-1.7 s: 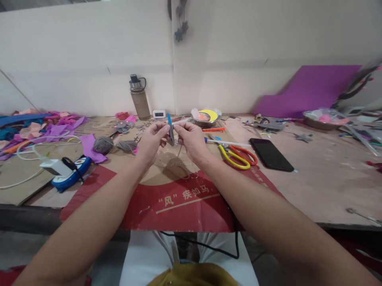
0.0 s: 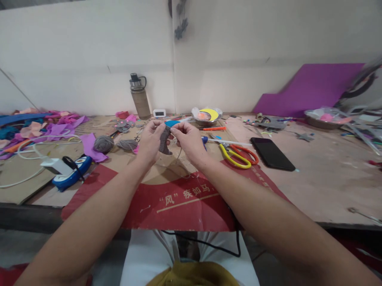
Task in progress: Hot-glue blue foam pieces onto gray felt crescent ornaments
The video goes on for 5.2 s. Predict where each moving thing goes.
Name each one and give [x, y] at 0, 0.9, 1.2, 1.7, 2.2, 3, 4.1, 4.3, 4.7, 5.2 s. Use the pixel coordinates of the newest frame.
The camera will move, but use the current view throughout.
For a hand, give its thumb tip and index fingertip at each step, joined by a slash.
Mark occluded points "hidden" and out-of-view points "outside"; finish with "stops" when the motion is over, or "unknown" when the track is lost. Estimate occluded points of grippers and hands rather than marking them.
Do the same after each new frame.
blue crescent wrapped in gray yarn: [165, 135] [154, 134] [145, 127] [149, 130] [148, 131] [154, 136] stops
blue hot glue gun: [205, 140] [205, 140] [205, 140] [196, 141] [193, 136] [188, 125] stops
left hand: [166, 122]/[162, 125] [153, 121]/[151, 123] [141, 117]/[141, 120] [148, 117]/[146, 119] [146, 120]/[146, 122] [156, 123]/[152, 126] [155, 122]/[151, 124] [155, 121]/[150, 124] [153, 121]/[150, 124] [158, 123]/[154, 126]
right hand: [171, 128]/[173, 131] [171, 132]/[172, 135] [156, 156]/[153, 161] [193, 146]/[197, 144] unknown

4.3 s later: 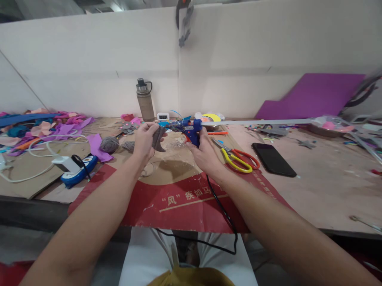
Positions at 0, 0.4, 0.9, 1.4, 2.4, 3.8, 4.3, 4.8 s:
blue crescent wrapped in gray yarn: [157, 137] [157, 137] [159, 138] [160, 138] [158, 138] [154, 134] [148, 134] [152, 137]
blue hot glue gun: [192, 130] [192, 129] [191, 130] [192, 130] [192, 130] [192, 130] [196, 137] [195, 139]
left hand: [160, 124]/[156, 126] [159, 124]/[156, 126] [163, 126]/[159, 128] [164, 126]/[160, 128] [160, 125]/[157, 127] [153, 124]/[153, 126] [145, 125]/[147, 125] [151, 127]/[150, 128]
right hand: [188, 142]/[190, 120] [188, 142]/[191, 120] [186, 141]/[189, 122] [186, 142]/[188, 122] [187, 142]/[191, 121] [187, 142]/[188, 123] [192, 144]/[193, 143] unknown

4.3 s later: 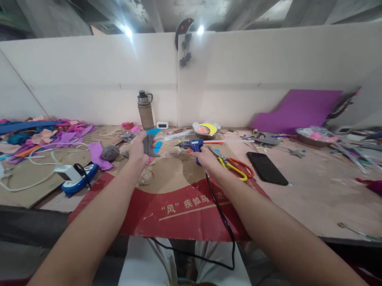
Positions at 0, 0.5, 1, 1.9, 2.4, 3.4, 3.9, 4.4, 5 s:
blue crescent wrapped in gray yarn: [149, 143] [153, 146] [159, 143] [167, 147] [169, 146] [170, 147] [172, 146] stops
left hand: [147, 134]/[148, 135] [152, 137]/[151, 138] [159, 135]/[157, 138] [166, 139]/[164, 141] [168, 137]/[164, 140] [171, 138]/[166, 141] [170, 140]/[168, 141] [168, 140]/[168, 140] [166, 137]/[167, 138]

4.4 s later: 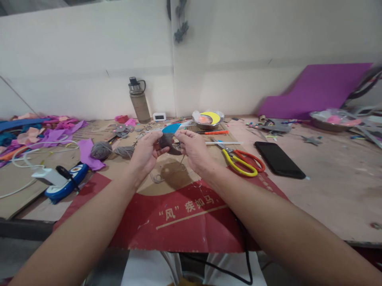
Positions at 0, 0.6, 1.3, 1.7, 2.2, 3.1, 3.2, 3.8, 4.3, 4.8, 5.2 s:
blue crescent wrapped in gray yarn: [168, 139] [166, 137] [167, 137] [168, 140] [174, 140] [170, 139] [170, 138] [151, 128] [123, 120] [160, 127] [165, 129]
left hand: [163, 133]/[163, 133] [160, 130]/[162, 132] [161, 130]/[162, 131] [166, 130]/[162, 134] [170, 138]/[170, 137] [170, 135]/[171, 139] [170, 135]/[170, 140] [144, 126]/[140, 127] [114, 120]/[111, 121] [158, 128]/[159, 132] [163, 131]/[164, 134]
right hand: [174, 133]/[176, 137] [173, 133]/[176, 137] [171, 131]/[175, 136] [169, 132]/[173, 136] [170, 132]/[173, 138] [172, 134]/[171, 137] [171, 136]/[171, 137] [161, 149]/[162, 154] [164, 175]/[167, 183] [169, 142]/[173, 140] [169, 138]/[171, 140]

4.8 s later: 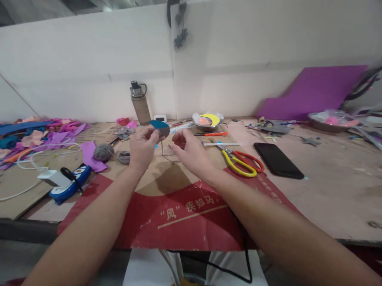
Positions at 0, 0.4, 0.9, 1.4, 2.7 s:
left hand: [159, 130]/[160, 134] [163, 134]/[165, 136] [166, 135]/[160, 135] [166, 135]/[161, 135] [153, 128]/[152, 130]
right hand: [169, 143]/[173, 142] [169, 140]/[172, 142] [175, 138]/[175, 144] [175, 139]/[176, 145] unknown

